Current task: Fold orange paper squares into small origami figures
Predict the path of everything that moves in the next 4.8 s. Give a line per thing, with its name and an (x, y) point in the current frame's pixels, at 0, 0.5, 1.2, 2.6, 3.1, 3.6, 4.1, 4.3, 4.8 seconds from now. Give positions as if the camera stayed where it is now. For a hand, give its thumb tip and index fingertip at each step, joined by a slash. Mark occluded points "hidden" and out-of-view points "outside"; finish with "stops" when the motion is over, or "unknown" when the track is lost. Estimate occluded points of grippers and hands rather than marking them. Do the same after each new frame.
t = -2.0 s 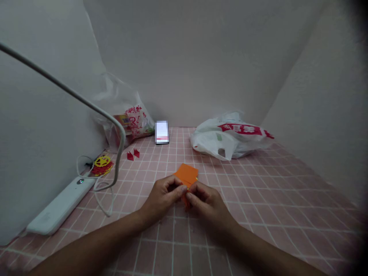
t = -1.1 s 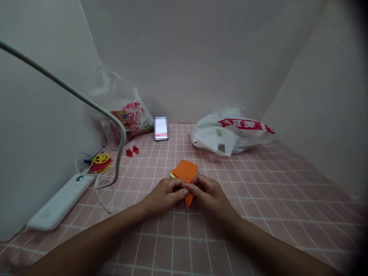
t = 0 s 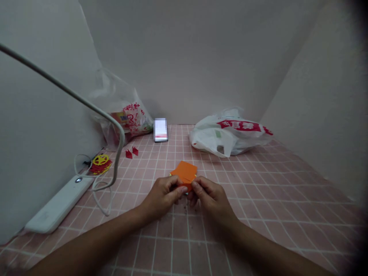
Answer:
left hand: (187, 187)/(182, 195) (188, 185)/(183, 191) (188, 184)/(184, 190) (184, 189)/(184, 186) (186, 187)/(184, 188) (182, 184)/(183, 182) (189, 187)/(187, 183) (190, 187)/(185, 186) (189, 185)/(184, 185)
right hand: (191, 182)/(190, 195) (187, 185)/(190, 191) (189, 181)/(190, 190) (189, 189)/(191, 189) (188, 188)/(189, 190) (190, 186)/(184, 186) (190, 184)/(190, 189) (186, 185)/(190, 190) (186, 185)/(190, 190)

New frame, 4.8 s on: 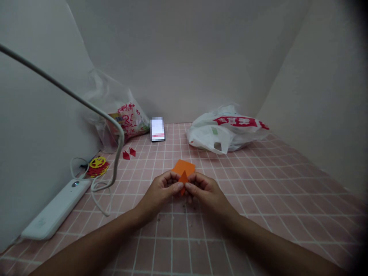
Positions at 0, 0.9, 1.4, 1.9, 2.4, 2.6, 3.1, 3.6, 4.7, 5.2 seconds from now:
folded orange origami paper: (184, 182) (183, 183) (184, 183) (184, 184) (182, 182) (184, 181) (183, 180) (183, 181) (186, 195) (185, 196)
left hand: (186, 184)/(181, 184) (182, 182)/(179, 177) (180, 185)/(180, 182) (179, 186)/(178, 184) (183, 182)/(177, 181) (184, 184)/(182, 185) (184, 184)/(182, 187) (181, 184)/(180, 188) (180, 196)/(183, 201) (180, 197)/(184, 201)
right hand: (183, 184)/(187, 189) (187, 179)/(185, 188) (183, 186)/(186, 188) (185, 187)/(187, 188) (186, 183)/(186, 189) (185, 184)/(186, 191) (187, 187)/(187, 195) (185, 185)/(185, 187) (193, 195)/(189, 199) (193, 195)/(189, 201)

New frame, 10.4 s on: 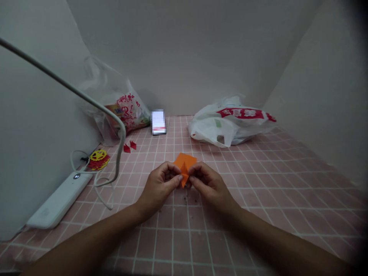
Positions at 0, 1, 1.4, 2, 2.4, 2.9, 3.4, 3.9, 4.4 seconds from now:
left hand: (184, 177)/(179, 175) (186, 175)/(184, 179) (186, 174)/(183, 182) (189, 181)/(185, 189) (189, 183)/(185, 191) (191, 183)/(186, 190) (189, 184)/(187, 177) (184, 175)/(182, 180) (185, 179)/(182, 176)
right hand: (189, 178)/(189, 177) (188, 175)/(190, 184) (187, 174)/(189, 183) (186, 177)/(193, 189) (188, 174)/(193, 186) (191, 171)/(196, 181) (191, 174)/(195, 184) (186, 180)/(188, 180) (187, 179)/(189, 177)

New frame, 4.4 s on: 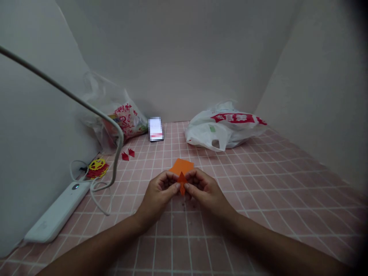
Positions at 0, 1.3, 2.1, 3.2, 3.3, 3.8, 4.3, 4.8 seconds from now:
left hand: (182, 185)/(179, 182) (182, 183)/(177, 182) (181, 182)/(180, 186) (181, 181)/(177, 187) (179, 179)/(176, 185) (182, 183)/(178, 189) (178, 181)/(176, 191) (179, 180)/(177, 192)
right hand: (183, 185)/(185, 182) (181, 182)/(184, 188) (184, 184)/(185, 189) (183, 181)/(188, 186) (181, 185)/(187, 188) (181, 186)/(187, 192) (178, 189)/(182, 197) (178, 188)/(182, 198)

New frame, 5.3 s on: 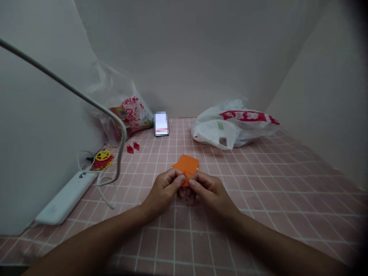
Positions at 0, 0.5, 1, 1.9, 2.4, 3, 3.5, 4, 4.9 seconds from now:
left hand: (187, 176)/(185, 185) (187, 174)/(185, 181) (188, 176)/(185, 179) (187, 181)/(185, 179) (188, 181)/(185, 173) (188, 181)/(186, 180) (189, 183)/(187, 182) (187, 180)/(187, 181) (186, 179)/(185, 179)
right hand: (188, 179)/(188, 191) (189, 177)/(187, 190) (187, 181)/(188, 187) (189, 181)/(191, 185) (189, 181)/(190, 176) (189, 181)/(189, 183) (189, 184)/(190, 183) (189, 184)/(190, 185) (189, 182)/(189, 180)

